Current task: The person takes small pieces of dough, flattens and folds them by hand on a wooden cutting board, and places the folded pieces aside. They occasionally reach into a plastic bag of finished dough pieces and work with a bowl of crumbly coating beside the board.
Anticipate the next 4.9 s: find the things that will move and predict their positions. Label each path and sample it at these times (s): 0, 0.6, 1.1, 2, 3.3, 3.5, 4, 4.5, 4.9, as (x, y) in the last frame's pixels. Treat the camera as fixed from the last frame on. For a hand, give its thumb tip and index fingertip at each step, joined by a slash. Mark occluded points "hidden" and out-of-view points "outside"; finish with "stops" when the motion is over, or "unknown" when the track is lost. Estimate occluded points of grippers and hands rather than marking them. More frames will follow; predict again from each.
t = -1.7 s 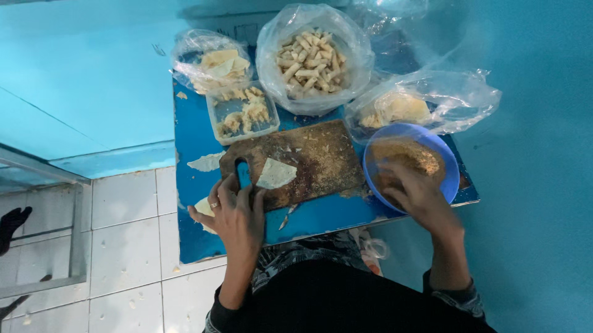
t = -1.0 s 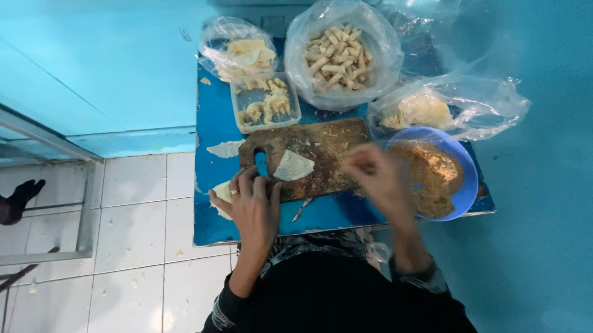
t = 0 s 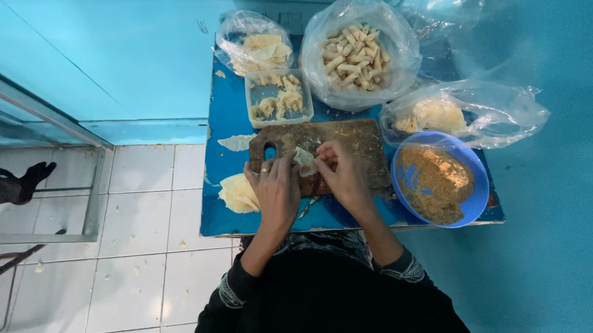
small dough wrapper for a roll: (305, 162) (300, 158) (299, 155) (302, 159) (304, 152) (301, 151) (295, 188) (305, 186) (303, 185)
stack of pale dough wrappers: (238, 193) (238, 193) (238, 193) (238, 193) (251, 192) (239, 191) stops
left hand: (295, 169)/(291, 156) (294, 177)/(292, 173) (292, 169)/(291, 162) (290, 168)/(291, 155) (252, 179)/(236, 163) (239, 184)/(225, 173) (288, 198)/(276, 175) (299, 195)/(294, 184) (298, 191)/(296, 183)
right hand: (316, 160)/(321, 148) (310, 167)/(309, 162) (308, 165)/(307, 160) (309, 164)/(311, 159) (308, 136)/(312, 131) (304, 157)/(307, 148) (299, 192)/(294, 177) (311, 190)/(310, 176) (310, 197)/(312, 177)

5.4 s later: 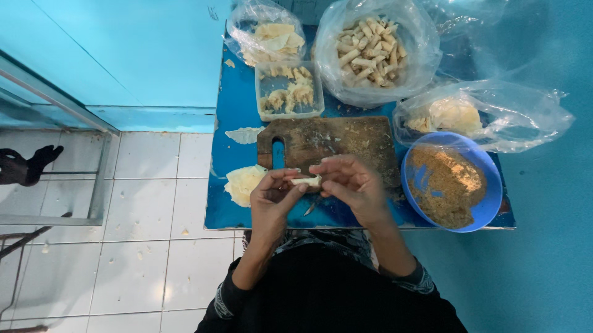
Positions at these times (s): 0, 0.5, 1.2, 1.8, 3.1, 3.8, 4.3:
small dough wrapper for a roll: (306, 182) (302, 181) (310, 187) (313, 192) hidden hidden (304, 173)
left hand: (302, 187)/(296, 172) (301, 190)/(289, 165) (310, 196)/(297, 162) (309, 200)/(308, 190) (299, 185)/(288, 168) (312, 179)/(305, 158) (302, 184)/(297, 165)
right hand: (327, 184)/(326, 162) (330, 176)/(327, 161) (329, 178)/(327, 163) (323, 188)/(321, 174) (365, 68)/(382, 55) (318, 166)/(321, 138) (317, 178)/(320, 157)

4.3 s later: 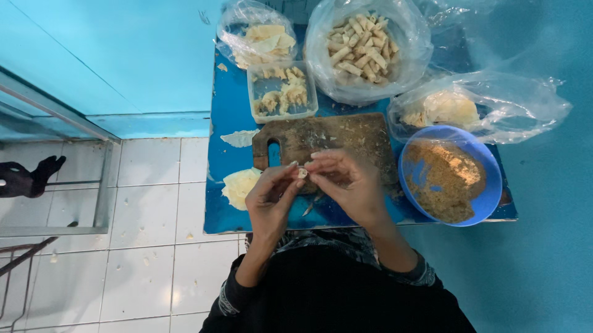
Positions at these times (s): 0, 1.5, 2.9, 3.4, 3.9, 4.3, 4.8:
small dough wrapper for a roll: (302, 173) (383, 43) stops
small dough wrapper for a roll: hidden (243, 180) (308, 172) (308, 169) (312, 172) (313, 173) (305, 173)
left hand: (300, 184)/(294, 166) (224, 184)/(210, 169) (298, 175)/(290, 152) (304, 193)/(308, 170) (306, 196)/(310, 182) (308, 195)/(308, 185) (306, 206)/(306, 184)
right hand: (315, 178)/(316, 156) (254, 199)/(252, 182) (314, 169)/(313, 143) (314, 162)/(313, 136) (290, 117)/(289, 113) (287, 117)/(288, 109) (319, 174)/(306, 156)

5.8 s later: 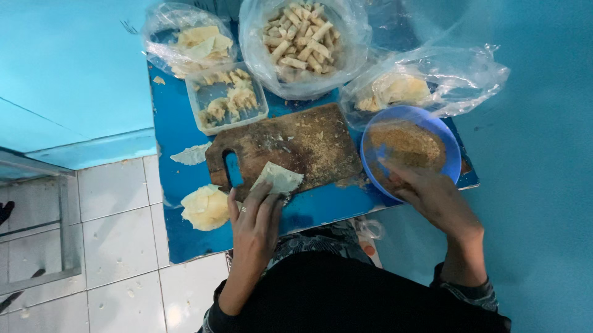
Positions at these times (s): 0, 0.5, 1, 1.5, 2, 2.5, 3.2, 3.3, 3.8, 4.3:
left hand: (279, 205)/(274, 195) (265, 198)/(250, 189) (260, 189)/(256, 187) (262, 187)/(258, 186) (263, 191)/(259, 177) (275, 184)/(267, 167) (276, 189)/(273, 180) (276, 186)/(270, 180) (272, 192)/(268, 182) (270, 187)/(266, 182)
right hand: (397, 193)/(383, 157) (388, 171)/(390, 147) (284, 186)/(275, 176) (297, 179)/(301, 172) (294, 172)/(299, 156) (293, 175)/(297, 158) (291, 192)/(288, 176) (286, 188)/(285, 178) (280, 179)/(280, 174) (280, 184)/(285, 176)

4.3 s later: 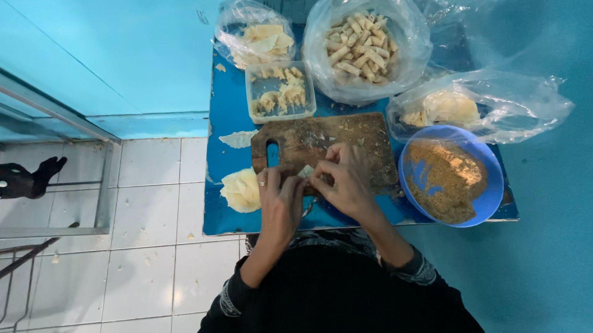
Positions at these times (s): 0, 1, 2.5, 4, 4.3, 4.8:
small dough wrapper for a roll: (306, 173) (301, 167) (308, 190) (304, 194) (303, 194) (299, 187)
left hand: (302, 183)/(299, 178) (285, 177)/(283, 158) (299, 197)/(298, 183) (300, 199)/(297, 193) (298, 198)/(294, 193) (297, 192)/(292, 183)
right hand: (312, 182)/(318, 176) (309, 158)/(313, 149) (319, 182)/(317, 169) (307, 197)/(315, 184) (311, 193)/(320, 178) (305, 203)/(305, 165)

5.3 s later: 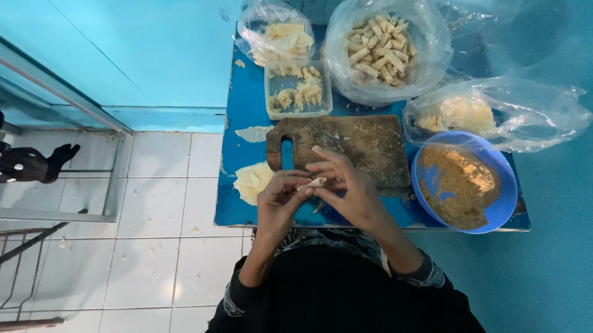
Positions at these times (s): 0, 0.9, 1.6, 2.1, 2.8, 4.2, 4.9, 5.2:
small dough wrapper for a roll: (313, 184) (311, 172) (302, 171) (309, 173) (305, 172) (348, 208) (356, 207) (402, 33)
stack of pale dough wrappers: (253, 182) (253, 182) (253, 182) (253, 182) (253, 182) (253, 182) (253, 182) (266, 183)
dark-handled knife: hidden hidden (575, 261) (355, 205) (332, 201) hidden hidden hidden
left hand: (307, 190)/(306, 182) (307, 178)/(305, 169) (302, 177)/(299, 170) (309, 178)/(307, 171) (308, 178)/(306, 173) (345, 217)/(345, 200) (341, 219)/(332, 188) (256, 180)/(246, 167)
right hand: (316, 192)/(320, 148) (534, 209)/(558, 188) (583, 305)/(591, 279) (372, 238)/(371, 209) (360, 233)/(343, 206) (535, 199)/(562, 180) (370, 205)/(363, 200) (399, 90)/(385, 60)

